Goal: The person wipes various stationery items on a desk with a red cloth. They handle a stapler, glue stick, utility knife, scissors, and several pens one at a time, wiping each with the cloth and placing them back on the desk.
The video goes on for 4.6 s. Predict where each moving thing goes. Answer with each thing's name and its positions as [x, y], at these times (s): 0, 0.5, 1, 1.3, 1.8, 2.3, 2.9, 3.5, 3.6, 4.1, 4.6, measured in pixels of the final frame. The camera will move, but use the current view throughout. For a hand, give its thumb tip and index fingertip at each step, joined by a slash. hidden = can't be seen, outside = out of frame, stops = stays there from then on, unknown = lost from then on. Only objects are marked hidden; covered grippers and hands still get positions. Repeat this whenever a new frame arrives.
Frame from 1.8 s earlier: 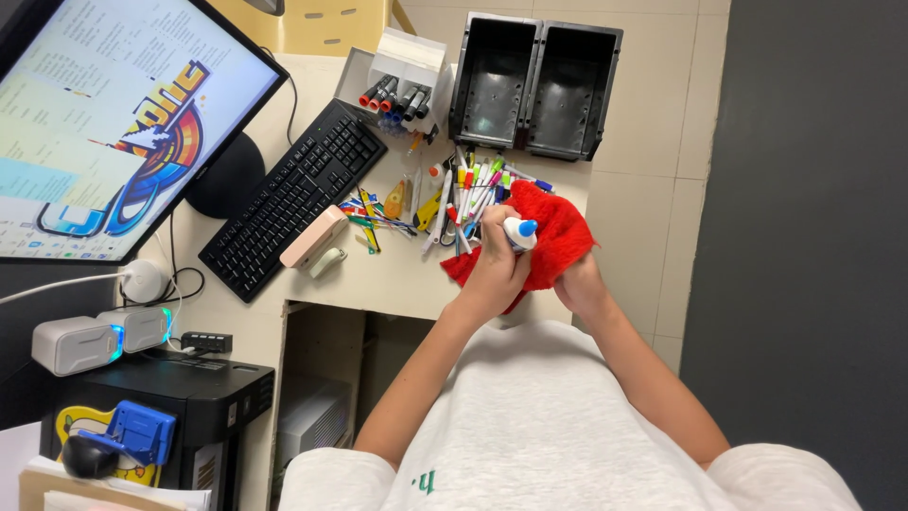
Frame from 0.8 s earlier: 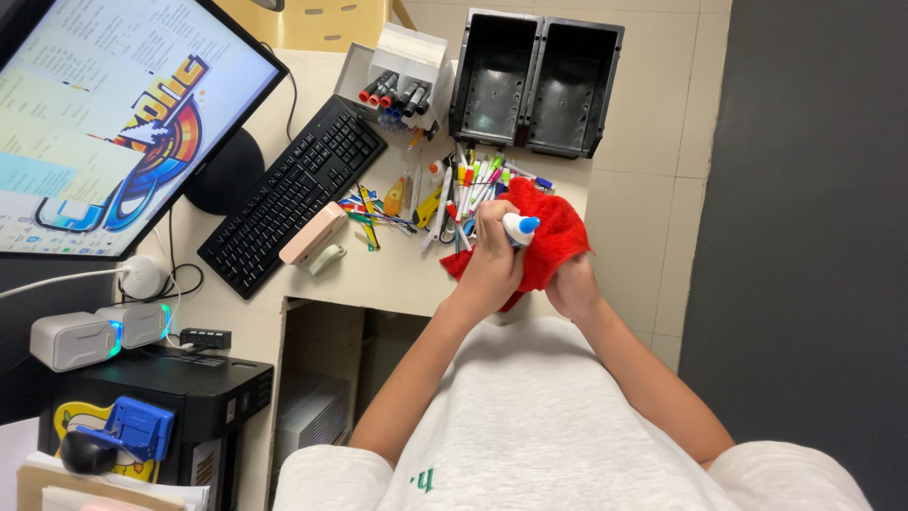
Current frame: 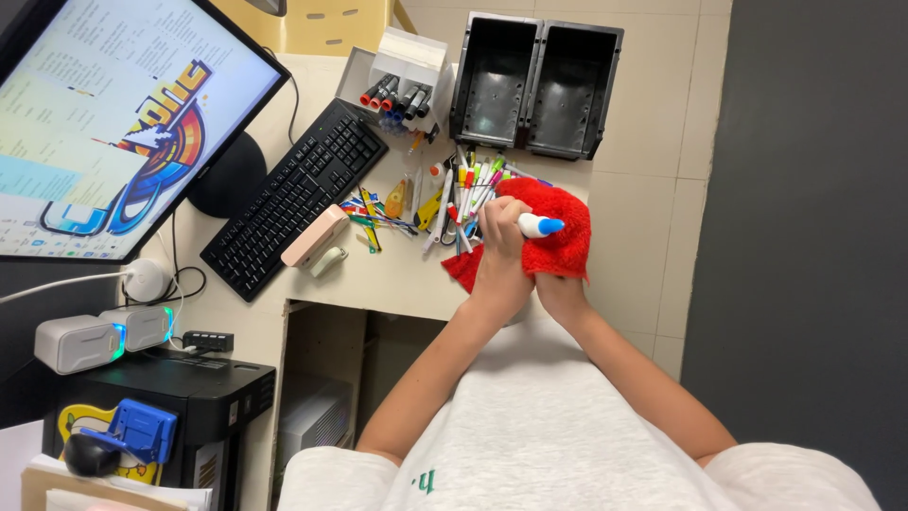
red cloth: [556, 234] [557, 219] [555, 221] [560, 232] [557, 244] [554, 241] [592, 257] [584, 266] [586, 267] [575, 257] [574, 262]
white glue bottle with blue cap: [531, 226] [536, 232] [531, 231] [527, 243] [524, 273] [520, 267] [509, 258] [524, 268] [525, 268] [532, 262] [532, 249]
left hand: [537, 246]/[527, 207] [536, 245]/[530, 212] [538, 242]/[527, 211] [532, 249]/[524, 200] [527, 279]/[550, 196] [540, 289]/[528, 191] [534, 271]/[532, 224] [521, 272]/[537, 231] [521, 273]/[539, 231] [520, 271]/[557, 242] [517, 268]/[548, 225]
right hand: [537, 237]/[542, 208] [561, 232]/[546, 209] [545, 237]/[537, 215] [546, 243]/[539, 218] [537, 256]/[530, 211] [543, 245]/[534, 216] [579, 272]/[595, 231] [553, 287]/[566, 244] [553, 286]/[564, 242] [561, 273]/[558, 241] [575, 247]/[565, 218]

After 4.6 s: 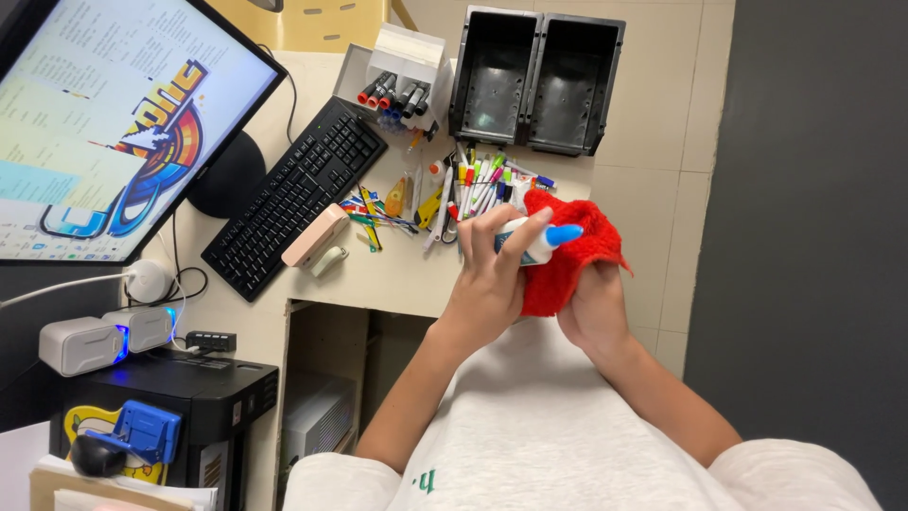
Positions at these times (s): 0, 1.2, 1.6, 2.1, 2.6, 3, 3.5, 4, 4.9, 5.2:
red cloth: [572, 255] [569, 239] [566, 239] [570, 236] [536, 213] [508, 210] [467, 260] [457, 260] [511, 240] [522, 244]
white glue bottle with blue cap: [529, 243] [528, 240] [532, 247] [531, 246] [516, 205] [467, 250] [370, 257] [317, 260] [342, 252] [342, 252]
left hand: [515, 262]/[544, 218] [531, 261]/[529, 204] [533, 267]/[538, 215] [538, 264]/[534, 224] [505, 271]/[500, 196] [486, 233]/[488, 222] [395, 242]/[393, 240] [334, 248]/[322, 243] [446, 186]/[421, 167] [432, 181]/[423, 170]
right hand: [573, 239]/[562, 211] [584, 223]/[554, 193] [553, 230]/[539, 203] [583, 219]/[548, 199] [515, 212]/[526, 185] [507, 199]/[490, 205] [462, 236]/[453, 235] [461, 236]/[449, 235] [553, 235]/[515, 210] [561, 238]/[525, 217]

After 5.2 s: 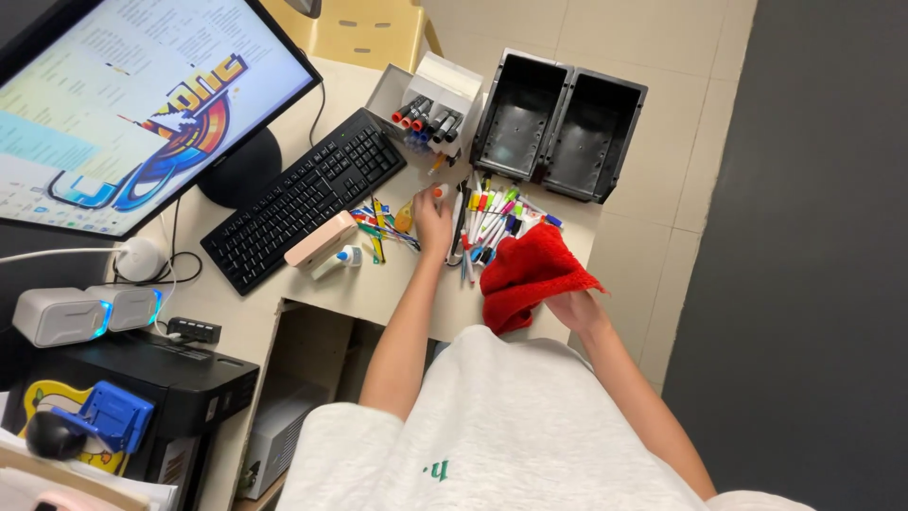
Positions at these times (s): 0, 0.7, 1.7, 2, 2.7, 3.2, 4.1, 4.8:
red cloth: [532, 275] [518, 279] [528, 283] [522, 282] [536, 266] [541, 264] [530, 294] [520, 289]
white glue bottle with orange cap: [438, 194] [503, 247] [538, 252] [516, 262] [524, 256] [511, 261] [516, 271] [487, 291]
left hand: [447, 201]/[439, 189] [503, 249]/[504, 235] [527, 269]/[529, 244] [510, 263]/[507, 237] [533, 272]/[517, 233] [501, 262]/[514, 243] [524, 282]/[522, 256] [498, 275]/[509, 279]
right hand: [572, 275]/[537, 249] [517, 247]/[518, 229] [557, 234]/[527, 228] [529, 251]/[514, 239] [544, 233]/[527, 236] [557, 237]/[547, 221] [534, 245]/[541, 260] [514, 260]/[523, 271]

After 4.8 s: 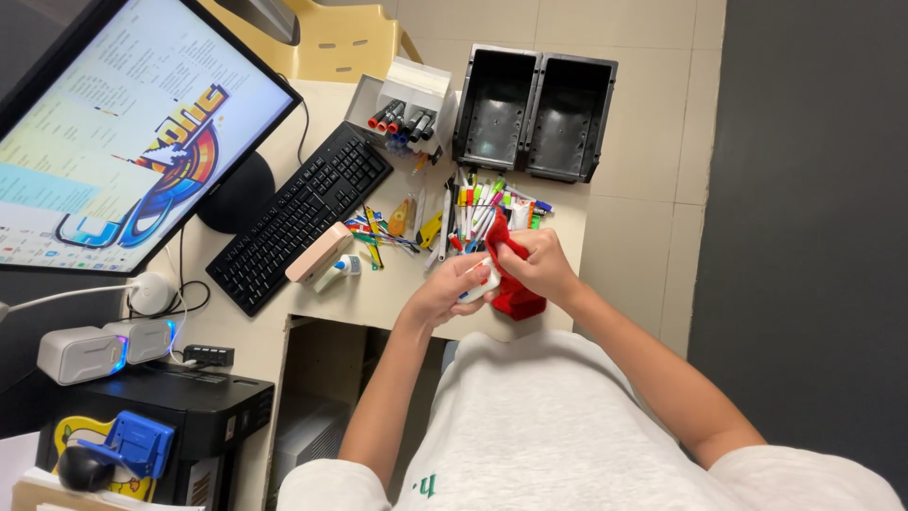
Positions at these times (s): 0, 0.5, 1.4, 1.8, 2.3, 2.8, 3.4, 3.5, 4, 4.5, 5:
red cloth: [512, 277] [524, 268] [521, 284] [524, 270] [527, 285] [531, 267] [527, 271] [528, 280] [544, 269] [537, 278] [538, 277]
white glue bottle with orange cap: [480, 282] [497, 252] [507, 263] [493, 299] [507, 265] [504, 278] [497, 292] [499, 273] [510, 272] [507, 302] [522, 257]
left hand: [487, 266]/[500, 269] [511, 259]/[505, 237] [515, 273]/[507, 250] [499, 275]/[519, 289] [522, 274]/[512, 251] [506, 261]/[517, 267] [507, 268]/[520, 291] [524, 275]/[525, 275] [522, 258]/[529, 269] [520, 276]/[528, 302] [533, 265]/[526, 243]
right hand: [502, 249]/[513, 259] [541, 215]/[516, 226] [522, 239]/[525, 256] [516, 275]/[517, 267] [529, 239]/[528, 258] [541, 232]/[523, 238] [520, 264]/[516, 268] [523, 252]/[517, 259] [571, 225]/[540, 231] [532, 272]/[527, 276] [550, 222]/[533, 235]

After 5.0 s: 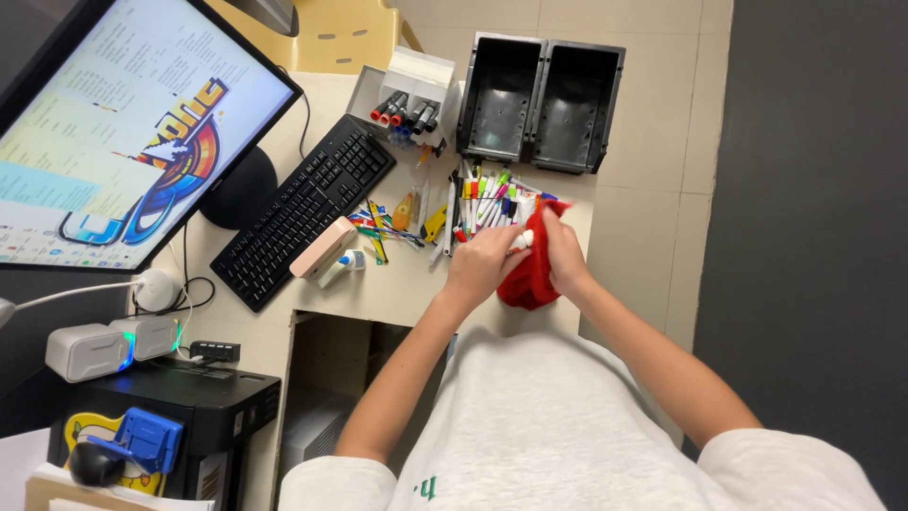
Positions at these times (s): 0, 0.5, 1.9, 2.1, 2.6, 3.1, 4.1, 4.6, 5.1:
red cloth: [533, 265] [507, 266] [513, 265] [553, 257] [552, 258] [533, 267] [521, 257] [550, 225] [530, 240]
white glue bottle with orange cap: [516, 244] [429, 260] [348, 277] stops
yellow utility knife: [434, 223] [434, 223] [434, 223] [434, 223] [434, 223] [444, 218] [496, 234] [530, 247] [527, 213]
left hand: [528, 252]/[521, 230] [421, 256]/[422, 246] [464, 260]/[462, 238] [497, 250]/[500, 227] [451, 232]/[445, 224] [452, 227]/[447, 211] [487, 249]/[493, 245] [522, 258]/[532, 252] [504, 244]/[509, 223]
right hand: [546, 210]/[529, 223] [460, 280]/[462, 259] [542, 235]/[500, 236] [580, 223]/[533, 224] [530, 261]/[522, 238] [498, 271]/[496, 247] [507, 242]/[488, 236] [551, 202]/[549, 193] [513, 243]/[515, 225]

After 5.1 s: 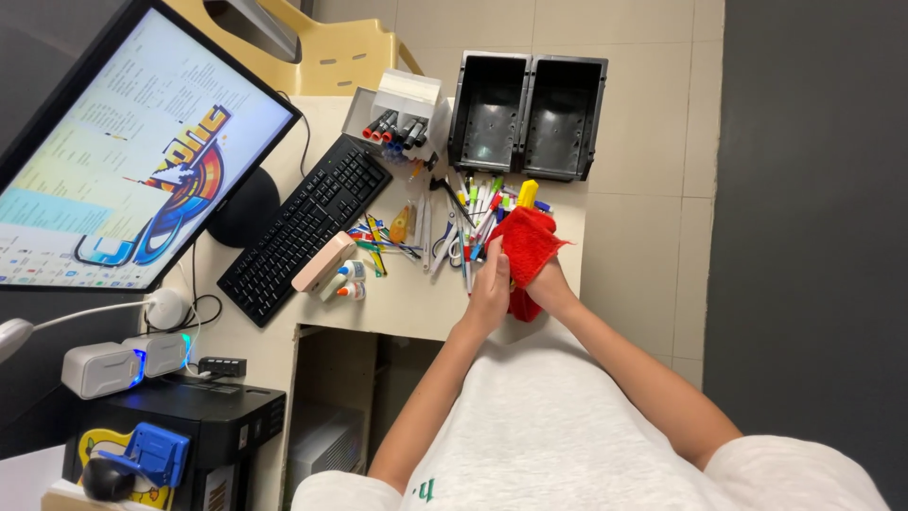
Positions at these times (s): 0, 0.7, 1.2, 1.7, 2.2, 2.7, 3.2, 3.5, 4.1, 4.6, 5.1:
red cloth: [526, 250] [518, 256] [548, 231] [516, 267] [518, 264] [495, 249] [515, 253] [499, 262] [521, 247] [516, 261] [506, 274]
yellow utility knife: [519, 224] [507, 209] [523, 238] [482, 230] [457, 233] [471, 219] [489, 247] [482, 237] [507, 279] [429, 302] [372, 306]
left hand: [499, 255]/[504, 234] [489, 246]/[500, 226] [509, 253]/[525, 246] [480, 232]/[492, 216] [444, 229]/[463, 208] [468, 231]/[488, 231] [479, 238]/[499, 238] [462, 228]/[489, 224] [502, 259]/[519, 257] [428, 299]/[435, 303] [376, 301]/[362, 307]
right hand: [509, 254]/[511, 235] [504, 260]/[503, 243] [541, 218]/[537, 205] [511, 271]/[507, 256] [521, 261]/[498, 244] [496, 270]/[493, 243] [518, 245]/[518, 214] [503, 286]/[494, 256] [516, 242]/[517, 227] [515, 237]/[506, 239] [499, 260]/[490, 264]

